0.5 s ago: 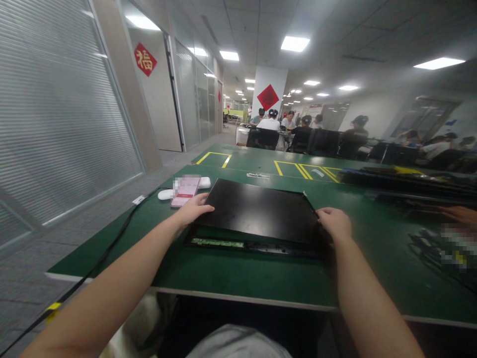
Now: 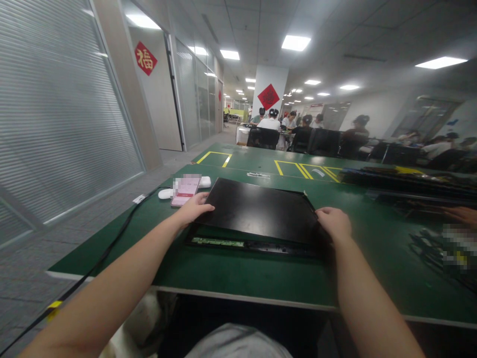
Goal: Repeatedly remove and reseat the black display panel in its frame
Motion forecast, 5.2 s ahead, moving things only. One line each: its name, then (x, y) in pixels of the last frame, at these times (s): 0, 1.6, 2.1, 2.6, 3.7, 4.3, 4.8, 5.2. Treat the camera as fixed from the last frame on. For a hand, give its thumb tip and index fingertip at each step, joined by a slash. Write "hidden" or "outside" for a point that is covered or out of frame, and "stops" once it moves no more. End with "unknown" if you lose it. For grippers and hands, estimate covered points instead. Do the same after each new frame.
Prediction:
left hand: (216, 208)/(216, 196) (213, 201)/(214, 196) (213, 207)/(213, 206) (214, 210)/(211, 207) (214, 212)/(213, 200) (214, 236)/(225, 219) stops

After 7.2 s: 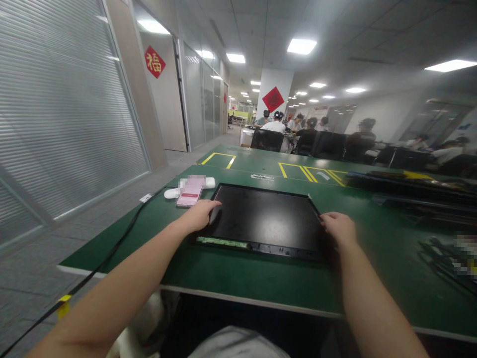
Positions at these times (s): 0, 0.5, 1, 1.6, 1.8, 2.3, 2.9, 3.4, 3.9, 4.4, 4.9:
left hand: (204, 213)/(221, 206) (204, 213)/(218, 211) (209, 212)/(219, 211) (206, 213)/(219, 207) (205, 213)/(217, 206) (205, 212)/(217, 209) (209, 208)/(215, 199) (215, 197)/(211, 192) (216, 198)/(211, 191) (213, 201)/(217, 194) (216, 204)/(217, 198)

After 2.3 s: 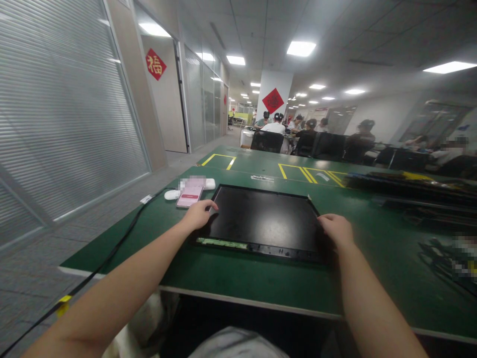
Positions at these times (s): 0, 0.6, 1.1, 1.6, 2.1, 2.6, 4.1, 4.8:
black display panel: (266, 217) (265, 214) (264, 212) (264, 211) (263, 211) (264, 211) (266, 195) (293, 197)
left hand: (205, 213)/(217, 210) (209, 209)/(215, 200) (215, 198)/(211, 193) (216, 199)/(211, 192) (213, 203)/(217, 195) (216, 205)/(217, 199) (205, 191)/(209, 183) (218, 195)/(219, 194)
right hand: (321, 220)/(317, 221) (321, 219)/(319, 221) (321, 219)/(318, 221) (321, 219)/(318, 221) (320, 219)/(318, 221) (320, 219)/(318, 220) (333, 201)/(317, 200) (353, 208)/(349, 201)

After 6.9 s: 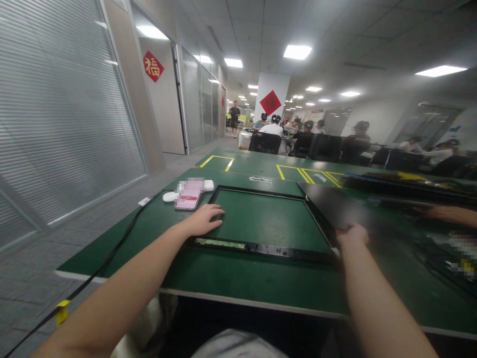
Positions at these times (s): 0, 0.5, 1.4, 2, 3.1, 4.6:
black display panel: (340, 210) (341, 210) (319, 198) (305, 190) (255, 199) (259, 208)
left hand: (222, 222)/(225, 215) (223, 222)/(225, 214) (223, 222)/(225, 215) (218, 200)/(218, 195) (197, 192)/(203, 182) (213, 203)/(212, 196)

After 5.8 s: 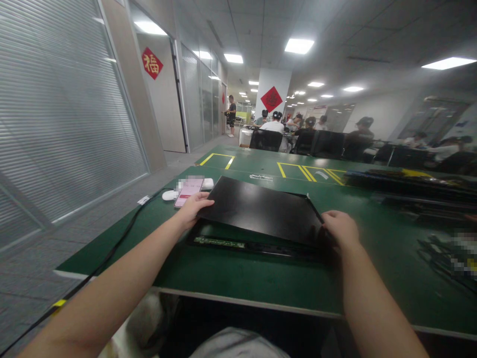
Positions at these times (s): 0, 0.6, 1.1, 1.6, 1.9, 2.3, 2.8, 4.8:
left hand: (216, 204)/(215, 196) (216, 205)/(213, 198) (216, 205)/(214, 198) (216, 206)/(213, 199) (217, 206)/(217, 198) (217, 207)/(216, 198) (216, 201)/(215, 196) (213, 213)/(211, 212)

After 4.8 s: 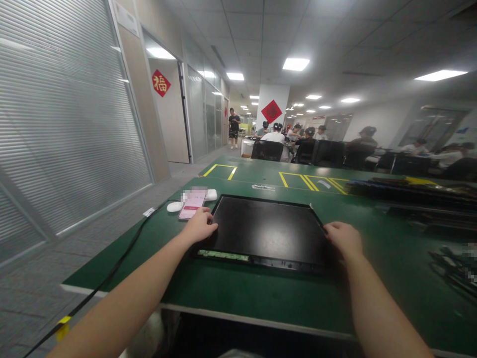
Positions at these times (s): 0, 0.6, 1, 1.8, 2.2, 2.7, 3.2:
left hand: (216, 224)/(214, 223) (220, 228)/(220, 224) (223, 245)/(229, 231) (212, 250)/(227, 230) (214, 250)/(229, 230) (214, 249)/(230, 232) (221, 235)/(224, 225)

